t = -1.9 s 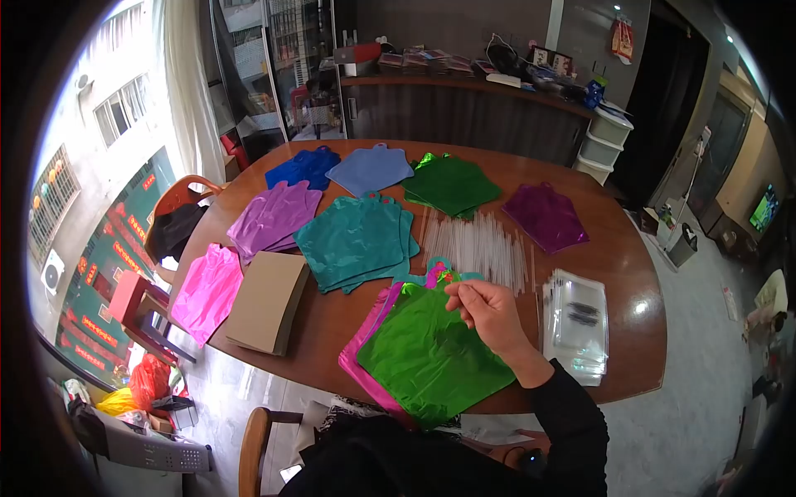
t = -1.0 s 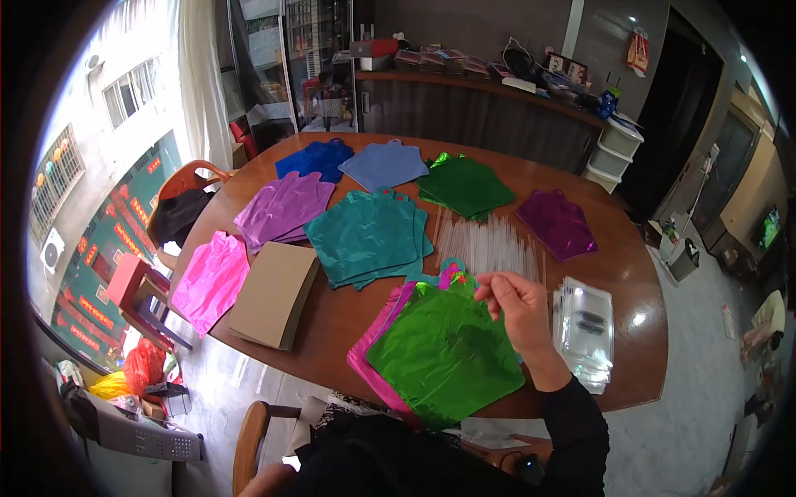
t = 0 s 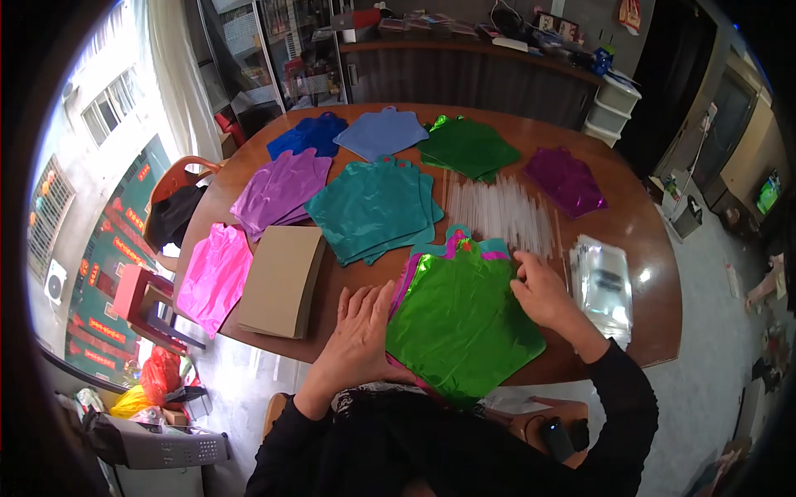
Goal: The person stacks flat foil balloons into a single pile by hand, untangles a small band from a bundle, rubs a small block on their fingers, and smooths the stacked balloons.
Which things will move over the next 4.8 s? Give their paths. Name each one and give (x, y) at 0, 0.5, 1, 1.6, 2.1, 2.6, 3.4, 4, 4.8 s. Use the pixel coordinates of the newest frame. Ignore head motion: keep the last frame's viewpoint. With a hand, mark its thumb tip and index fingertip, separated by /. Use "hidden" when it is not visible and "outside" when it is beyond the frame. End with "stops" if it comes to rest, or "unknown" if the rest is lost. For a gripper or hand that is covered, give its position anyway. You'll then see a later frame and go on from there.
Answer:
green foil balloon: (463, 324) (453, 320) (459, 316) (460, 318) (465, 313) (458, 316) (454, 324) (453, 303) (451, 275)
magenta foil balloon: (405, 278) (393, 277) (396, 273) (504, 364) (506, 361) (499, 368) (496, 369) (447, 397) hidden
teal foil balloon: (430, 250) (419, 249) (414, 249) hidden hidden hidden hidden hidden hidden
left hand: (413, 377)/(391, 287) (400, 362)/(384, 293) (435, 396)/(445, 337) (437, 373)/(429, 314) (423, 398)/(425, 327) (419, 333)/(424, 294) (415, 371)/(420, 323) (417, 374)/(421, 336) (399, 329)/(401, 321)
right hand: (520, 282)/(520, 255) (514, 281)/(512, 255) (483, 258)/(470, 240) (485, 255)/(471, 238) (508, 262)/(492, 245) (497, 289)/(488, 279) (448, 285)/(438, 262) (469, 388)/(463, 346) (482, 324)/(487, 331)

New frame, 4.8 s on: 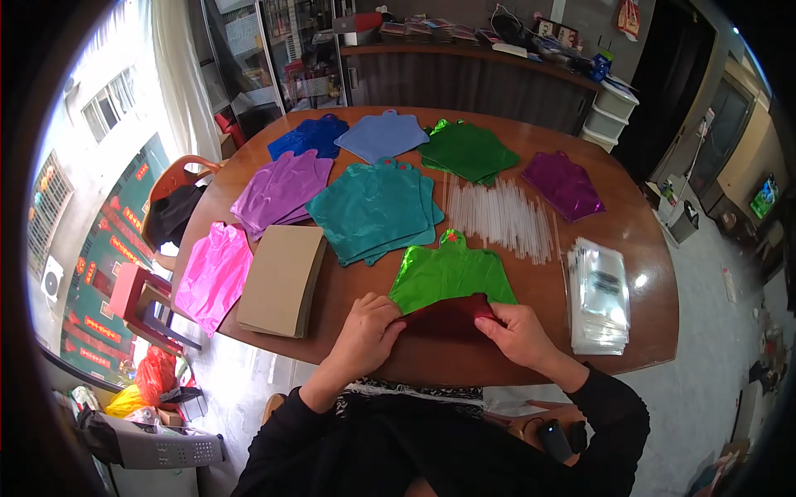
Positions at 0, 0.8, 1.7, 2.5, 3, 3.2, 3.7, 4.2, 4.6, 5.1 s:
green foil balloon: (451, 276) (452, 281) (452, 312) (457, 317) (454, 330) (455, 328) (451, 310) stops
magenta foil balloon: hidden hidden (484, 255) (501, 370) (456, 261) (447, 259) (447, 267) (447, 275) (474, 256) (470, 266)
teal foil balloon: hidden hidden hidden hidden (481, 251) (481, 251) (466, 252) (450, 253) (423, 251) hidden
left hand: (401, 329)/(403, 321) (404, 329)/(404, 319) (397, 342)/(383, 311) (448, 359)/(419, 303) stops
right hand: (482, 324)/(487, 331) (490, 333)/(492, 331) (488, 373)/(477, 353) (486, 276)/(486, 261) (466, 297)/(459, 285) (467, 299)/(461, 283) (484, 276)/(484, 261) (475, 291)/(470, 279) (486, 284)/(486, 271) (481, 289)/(478, 276)

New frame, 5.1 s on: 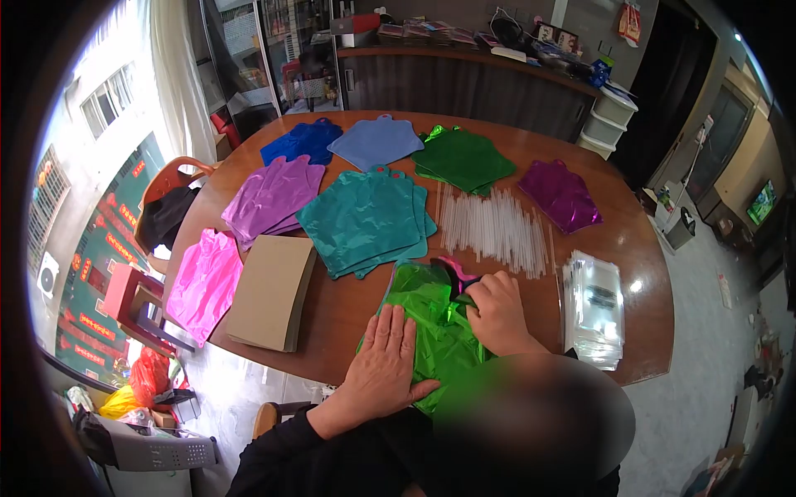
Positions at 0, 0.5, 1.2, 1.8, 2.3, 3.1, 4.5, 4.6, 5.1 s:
green foil balloon: (439, 332) (445, 343) (447, 338) (447, 328) (456, 327) (456, 333) (509, 309) (519, 314) (541, 320)
magenta foil balloon: (462, 282) (455, 294) (398, 272) (442, 247) (394, 285) (426, 263) (477, 261) (489, 265) (542, 242)
teal foil balloon: hidden hidden hidden hidden (407, 383) hidden (418, 316) (419, 322) (440, 325)
right hand: (473, 305)/(470, 292) (474, 309)/(467, 289) (489, 288)/(488, 254) (498, 284)/(491, 247) (511, 284)/(499, 269) (494, 284)/(495, 276) (567, 282)/(562, 268) (581, 288)/(575, 271) (590, 279)/(581, 256)

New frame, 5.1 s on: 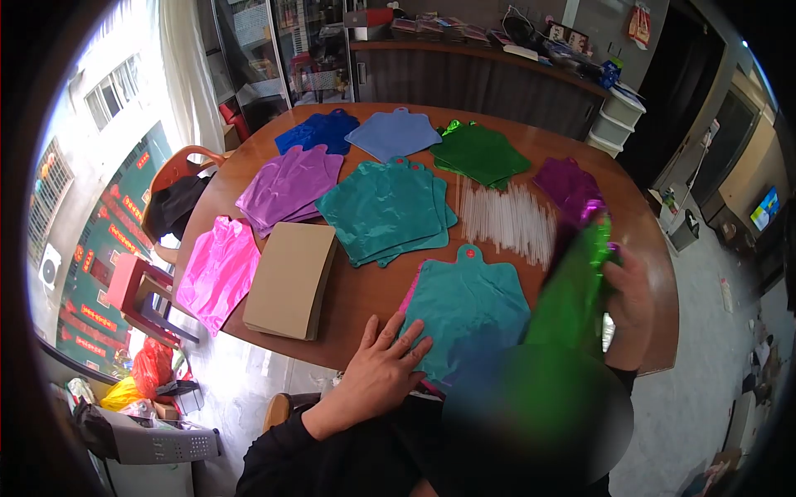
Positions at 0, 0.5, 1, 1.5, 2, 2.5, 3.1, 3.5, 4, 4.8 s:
green foil balloon: (568, 304) (480, 330) (470, 329) (468, 324) (465, 325) (466, 325) (440, 326) stops
magenta foil balloon: (575, 230) (490, 248) (476, 247) (470, 245) (479, 244) (475, 240) (503, 264) stops
teal foil balloon: (464, 313) (426, 283) (419, 276) (413, 274) (415, 271) (413, 272) (412, 264) stops
left hand: (420, 373)/(427, 343) (417, 375)/(419, 347) (414, 370)/(415, 342) (405, 370)/(409, 339) (396, 372)/(401, 340) (395, 374)/(399, 343) (351, 355)/(350, 341) (376, 162)/(363, 163) (417, 148)/(414, 147) (421, 146)/(415, 144)
right hand: (608, 270)/(599, 248) (522, 282)/(518, 278) (510, 278)/(511, 274) (505, 275)/(506, 270) (511, 277)/(511, 271) (506, 273)/(509, 268) (501, 256)/(510, 242) (463, 295)/(461, 283) (457, 295)/(455, 277) unknown

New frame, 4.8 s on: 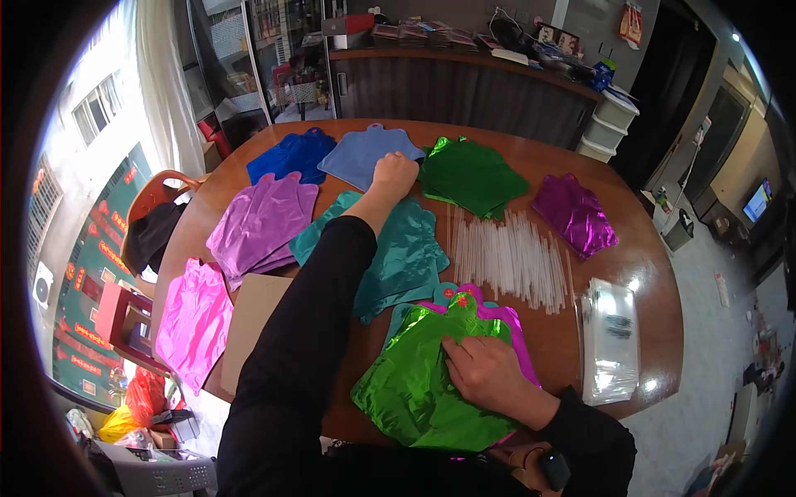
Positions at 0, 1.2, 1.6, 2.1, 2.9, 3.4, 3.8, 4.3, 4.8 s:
light blue foil balloon: (367, 154) (371, 151) (380, 149) (274, 71) (420, 309) (451, 381) (440, 369) stops
left hand: (405, 170)/(399, 167) (391, 159)/(384, 161) (358, 130)/(353, 133) (263, 23)/(253, 33) (462, 384)/(439, 374) (277, 268)/(252, 277) (240, 219)/(224, 227) (309, 174)/(307, 167) (341, 172)/(342, 165)

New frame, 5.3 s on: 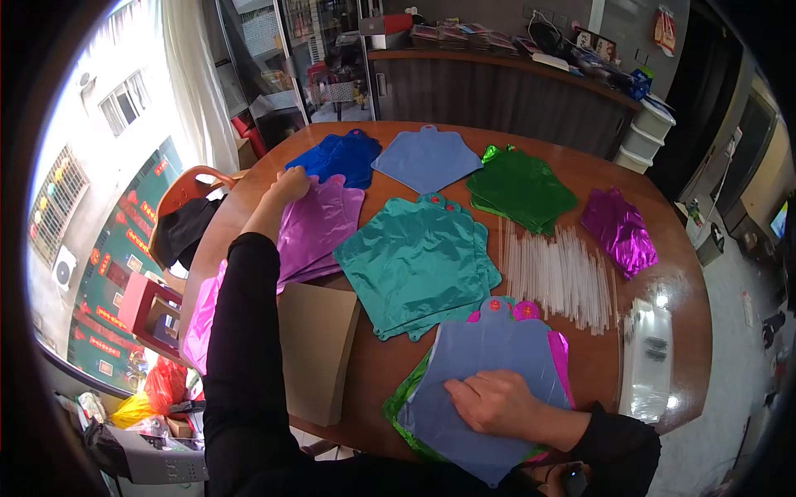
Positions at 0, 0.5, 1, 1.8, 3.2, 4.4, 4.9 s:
dark blue foil balloon: (335, 159) (335, 159) (335, 159) (318, 156) (325, 157) (241, 122) (265, 145)
left hand: (310, 179)/(302, 178) (349, 174)/(340, 168) (364, 179)/(359, 174) (343, 165)/(337, 164) (333, 162)/(328, 168) (228, 109)/(230, 116) (275, 119)/(274, 118)

